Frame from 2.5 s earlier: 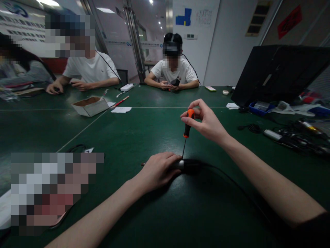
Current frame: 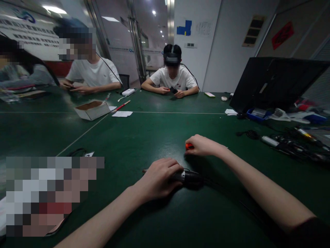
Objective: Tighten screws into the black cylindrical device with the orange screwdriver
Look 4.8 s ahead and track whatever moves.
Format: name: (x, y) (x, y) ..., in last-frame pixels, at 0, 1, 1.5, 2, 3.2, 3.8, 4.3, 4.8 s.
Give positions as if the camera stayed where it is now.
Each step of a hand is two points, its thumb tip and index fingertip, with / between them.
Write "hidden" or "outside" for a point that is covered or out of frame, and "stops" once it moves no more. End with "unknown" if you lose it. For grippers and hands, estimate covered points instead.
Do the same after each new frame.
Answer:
orange and black screwdriver: (189, 146) (252, 151) (288, 153) (195, 146) (193, 174) stops
black and silver corded cylindrical device: (184, 177) (252, 157) (277, 150) (292, 160) stops
left hand: (178, 183)/(183, 174) (181, 173)/(182, 167) (178, 170)/(179, 166) (177, 171)/(179, 166) (177, 174)/(183, 173) (179, 171)/(181, 174) stops

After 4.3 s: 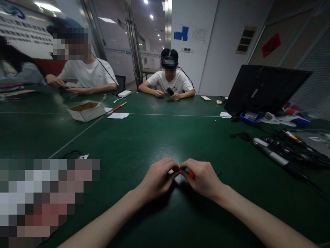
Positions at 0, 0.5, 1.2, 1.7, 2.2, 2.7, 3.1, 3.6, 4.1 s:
orange and black screwdriver: (191, 174) (191, 174) (305, 159) (303, 162) (301, 162) (299, 162) (299, 162) hidden hidden
right hand: (181, 173)/(180, 171) (182, 172)/(179, 171) (294, 156)/(290, 158) (292, 161)/(288, 161) unknown

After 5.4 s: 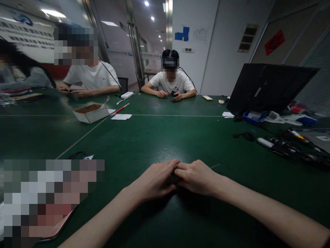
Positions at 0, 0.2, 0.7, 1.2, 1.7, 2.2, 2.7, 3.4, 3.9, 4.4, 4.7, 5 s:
orange and black screwdriver: (212, 167) (190, 167) (193, 139) (189, 142) (185, 146) (184, 147) (183, 149) (183, 153) (183, 151) stops
black and silver corded cylindrical device: (174, 177) (179, 175) (181, 178) stops
left hand: (174, 188)/(180, 171) (175, 187)/(181, 170) (182, 189)/(179, 175) (180, 184)/(181, 173) (179, 182)/(183, 177) (180, 182)/(184, 178) (181, 181)/(184, 178) (181, 181)/(183, 180) (181, 181)/(184, 179) stops
right hand: (177, 183)/(175, 175) (180, 174)/(178, 170) (190, 144)/(186, 127) (181, 146)/(184, 136) (179, 150)/(180, 139) (179, 151)/(179, 141) (175, 160)/(177, 145) (177, 163)/(176, 151) (178, 159)/(175, 147) (180, 157)/(175, 146) (179, 159)/(178, 148) (181, 155)/(176, 143)

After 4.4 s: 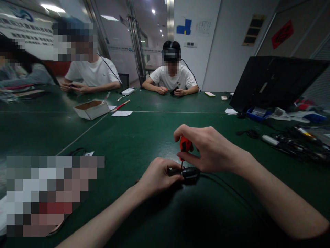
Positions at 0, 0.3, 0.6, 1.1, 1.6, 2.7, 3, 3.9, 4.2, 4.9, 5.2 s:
right hand: (181, 155)/(176, 143) (180, 156)/(178, 145) (182, 152)/(176, 140) (186, 153)/(177, 143) (183, 157)/(178, 145) (185, 153)/(176, 139) (181, 157)/(179, 143) (187, 153)/(177, 140) (181, 157)/(180, 144) (181, 157)/(182, 147) (187, 153)/(176, 143)

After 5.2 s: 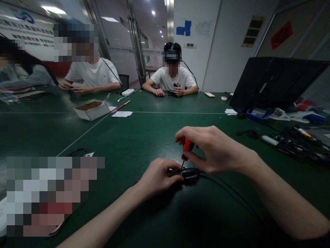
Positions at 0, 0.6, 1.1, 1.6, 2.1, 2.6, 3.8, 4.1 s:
right hand: (186, 154)/(176, 144) (180, 157)/(181, 145) (186, 152)/(177, 142) (185, 154)/(178, 145) (180, 157)/(181, 145) (184, 155)/(176, 142) (182, 159)/(179, 148) (186, 153)/(178, 144)

